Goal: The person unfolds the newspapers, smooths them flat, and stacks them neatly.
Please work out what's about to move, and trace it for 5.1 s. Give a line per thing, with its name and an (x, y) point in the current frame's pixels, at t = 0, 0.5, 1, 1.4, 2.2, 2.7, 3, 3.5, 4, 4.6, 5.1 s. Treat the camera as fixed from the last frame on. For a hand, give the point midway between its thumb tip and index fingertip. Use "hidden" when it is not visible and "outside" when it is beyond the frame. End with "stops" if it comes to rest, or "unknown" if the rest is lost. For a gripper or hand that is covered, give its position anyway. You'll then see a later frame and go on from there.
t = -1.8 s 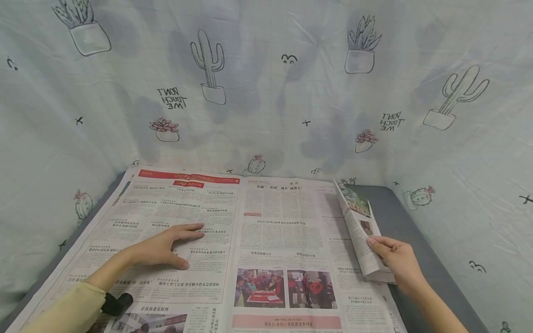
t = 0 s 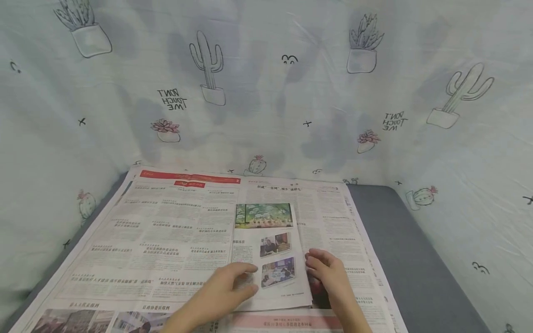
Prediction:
newspaper with colorful landscape and city photos: (268, 254) (258, 255) (258, 254) (258, 255) (258, 256) (259, 255) (261, 251) (262, 249) (260, 252) stops
left hand: (255, 280) (269, 285) (268, 286) (273, 282) (259, 278) (251, 275) (240, 266) (244, 269) (266, 289) (274, 288) (254, 272)
right hand: (305, 256) (295, 266) (293, 270) (284, 273) (294, 265) (280, 274) (282, 281) (283, 278) (275, 282) (279, 278) (294, 272)

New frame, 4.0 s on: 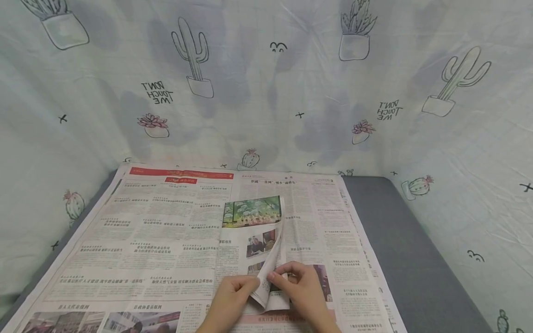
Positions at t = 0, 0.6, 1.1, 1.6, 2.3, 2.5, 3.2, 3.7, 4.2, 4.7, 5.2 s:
newspaper with colorful landscape and city photos: (252, 249) (253, 249) (256, 251) (257, 255) (263, 248) (268, 246) (264, 247) (259, 252) (259, 254) (257, 249) (266, 254)
left hand: (259, 285) (267, 285) (247, 269) (248, 270) (242, 265) (233, 258) (208, 253) (268, 272) (275, 281) (275, 274) (228, 254)
right hand: (268, 279) (273, 274) (287, 267) (281, 278) (291, 272) (300, 266) (305, 262) (277, 267) (281, 266) (276, 276) (299, 260)

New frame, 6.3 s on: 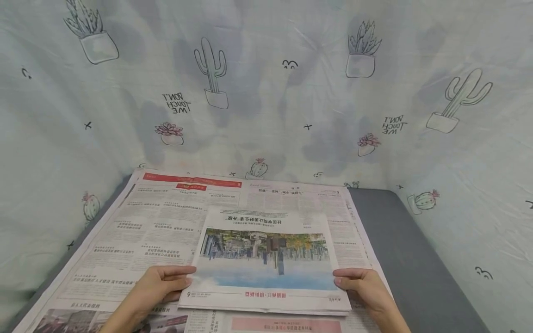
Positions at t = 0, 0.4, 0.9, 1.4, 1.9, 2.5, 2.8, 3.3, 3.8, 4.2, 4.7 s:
left hand: (190, 278) (188, 278) (190, 273) (189, 278) (185, 274) (183, 268) (184, 269) (190, 280) (187, 273) (187, 276) (184, 272)

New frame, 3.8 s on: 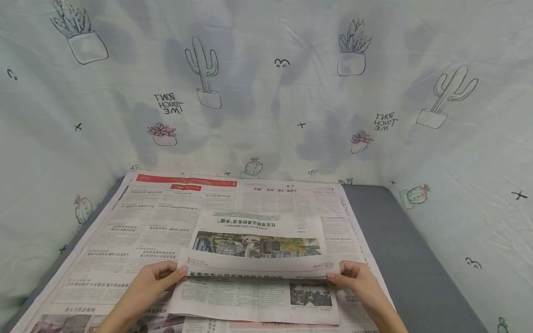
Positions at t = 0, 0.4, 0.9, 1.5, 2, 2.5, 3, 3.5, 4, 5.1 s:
newspaper with colorful landscape and city photos: (258, 265) (258, 266) (257, 266) (259, 275) (260, 257) (261, 243) (261, 245) (254, 261) stops
left hand: (184, 273) (183, 276) (180, 273) (167, 261) (178, 214) (197, 204) (196, 224) (186, 240) (187, 241) (235, 266)
right hand: (329, 281) (330, 279) (333, 271) (355, 268) (353, 212) (336, 191) (322, 242) (319, 266) (320, 261) (321, 276)

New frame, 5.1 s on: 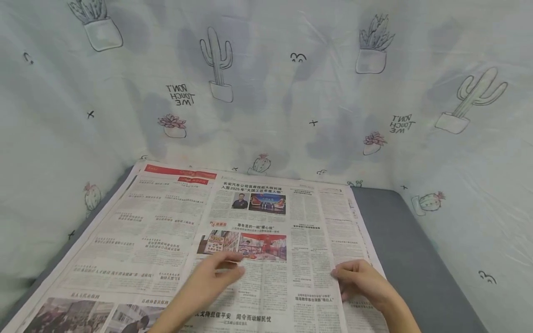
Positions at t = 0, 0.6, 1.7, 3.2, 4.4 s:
left hand: (241, 264) (315, 267) (322, 270) (313, 272) (313, 276)
right hand: (329, 280) (324, 279) (320, 271) (326, 271) (328, 277)

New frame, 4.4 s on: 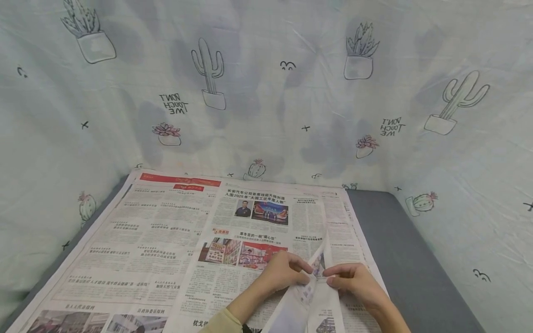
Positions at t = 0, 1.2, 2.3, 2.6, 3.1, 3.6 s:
newspaper with colorful landscape and city photos: (261, 261) (267, 261) (242, 262) (223, 260) (225, 260) (220, 257)
left hand: (308, 281) (307, 265) (124, 244) (91, 250) (75, 253) (71, 254)
right hand: (324, 281) (328, 280) (356, 270) (356, 271) (359, 274) (354, 271)

